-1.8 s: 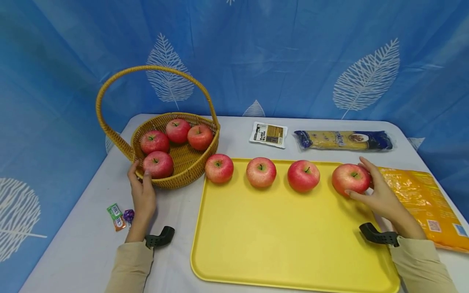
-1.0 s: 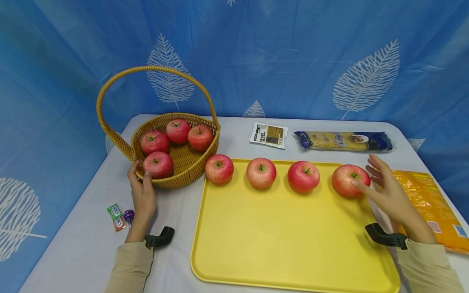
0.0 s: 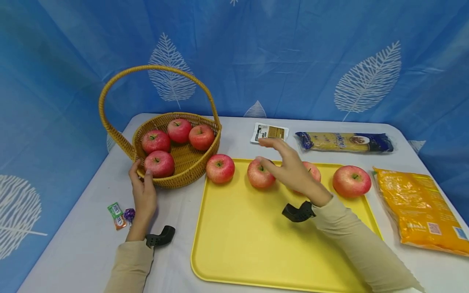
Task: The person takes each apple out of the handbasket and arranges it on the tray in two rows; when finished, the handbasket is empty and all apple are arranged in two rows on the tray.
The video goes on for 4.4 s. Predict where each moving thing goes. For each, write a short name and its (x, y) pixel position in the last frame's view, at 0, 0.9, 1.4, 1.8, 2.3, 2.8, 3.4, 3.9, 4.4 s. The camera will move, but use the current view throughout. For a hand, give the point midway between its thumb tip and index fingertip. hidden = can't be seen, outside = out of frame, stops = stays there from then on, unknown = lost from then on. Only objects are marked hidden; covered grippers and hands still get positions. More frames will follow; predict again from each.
red apple: (160, 164) (160, 164) (160, 164) (156, 164) (157, 163) (157, 163) (155, 159) (159, 152) (165, 156)
right hand: (259, 151) (162, 160) (146, 147) (145, 144) (152, 157) (146, 161) (146, 161) (150, 151) (158, 154)

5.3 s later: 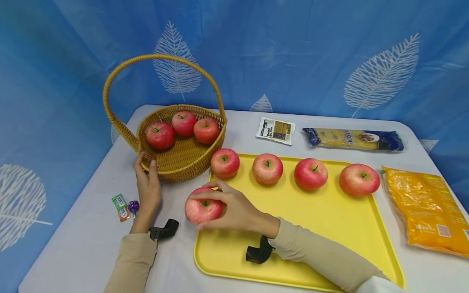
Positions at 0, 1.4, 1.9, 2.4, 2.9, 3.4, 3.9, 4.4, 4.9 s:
red apple: (204, 207) (214, 224) stops
right hand: (195, 215) (213, 218) (225, 197) (228, 156) (210, 128) (200, 122) (194, 120) (196, 125) (196, 129)

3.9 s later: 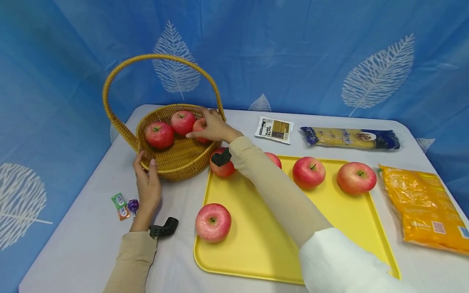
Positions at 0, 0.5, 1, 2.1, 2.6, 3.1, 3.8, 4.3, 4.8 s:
red apple: (203, 130) (202, 131) (201, 133) (200, 135) (199, 135) (200, 134) (213, 153) (238, 188) (267, 218)
right hand: (194, 119) (195, 124) (195, 128) (191, 133) (190, 132) (192, 129) (206, 152) (229, 196) (262, 229)

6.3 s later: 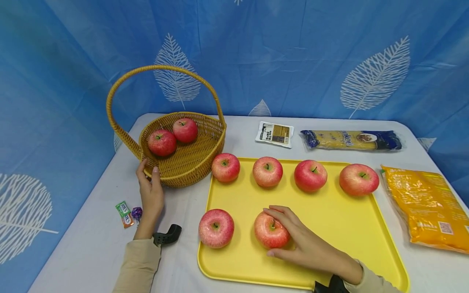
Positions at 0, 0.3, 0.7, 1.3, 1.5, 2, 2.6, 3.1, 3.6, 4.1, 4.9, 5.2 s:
right hand: (268, 233) (268, 233) (270, 231) (276, 211) (273, 201) (251, 168) (204, 146) (179, 128) (181, 114) (184, 109) (180, 126) (180, 128)

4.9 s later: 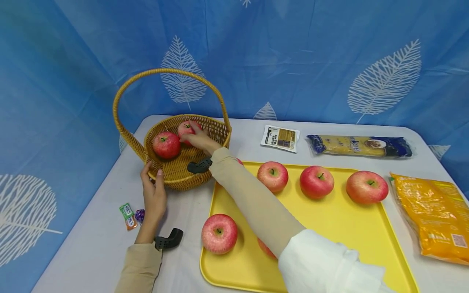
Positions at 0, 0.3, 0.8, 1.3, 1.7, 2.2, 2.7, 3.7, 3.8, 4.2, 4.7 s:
red apple: (190, 133) (190, 133) (190, 134) (191, 136) (191, 137) (191, 140) (188, 142) (191, 139) (191, 138) (194, 142) (243, 161)
right hand: (185, 128) (185, 130) (187, 134) (187, 135) (187, 135) (186, 135) (185, 138) (190, 134) (189, 133) (194, 141) (249, 161)

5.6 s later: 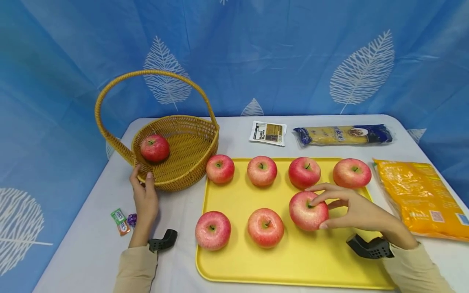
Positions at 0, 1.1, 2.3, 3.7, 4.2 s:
red apple: (309, 211) (320, 225) stops
right hand: (319, 215) (323, 225) (325, 216) (275, 142) (225, 131)

